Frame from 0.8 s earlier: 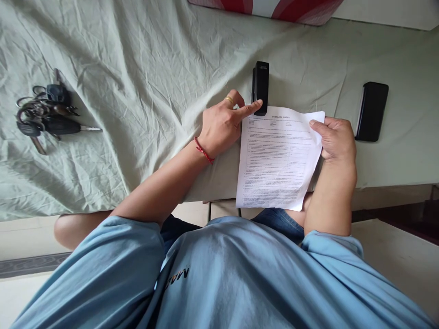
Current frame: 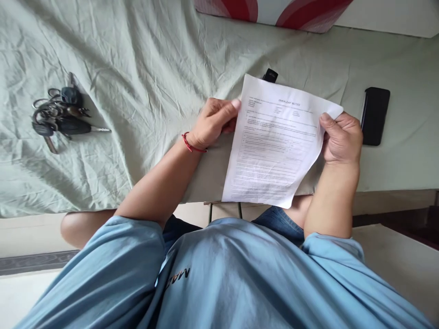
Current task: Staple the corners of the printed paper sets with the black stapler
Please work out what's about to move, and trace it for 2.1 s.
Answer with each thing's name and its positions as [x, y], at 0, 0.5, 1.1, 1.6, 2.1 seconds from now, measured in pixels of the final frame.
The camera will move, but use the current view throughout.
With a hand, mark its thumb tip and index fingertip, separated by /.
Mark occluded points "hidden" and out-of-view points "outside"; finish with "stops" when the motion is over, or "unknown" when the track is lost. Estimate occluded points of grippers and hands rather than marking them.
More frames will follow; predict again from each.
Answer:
stack of printed white paper sheets: [276, 143] [275, 140] [278, 140] [274, 142] [272, 89]
left hand: [239, 100]/[227, 125] [248, 100]/[240, 114] [249, 107]/[245, 112] [253, 111]/[245, 116] [223, 86]/[230, 75]
right hand: [316, 114]/[318, 115] [309, 114]/[324, 113] [325, 110]/[333, 115] [314, 107]/[322, 114] [300, 134]/[306, 125]

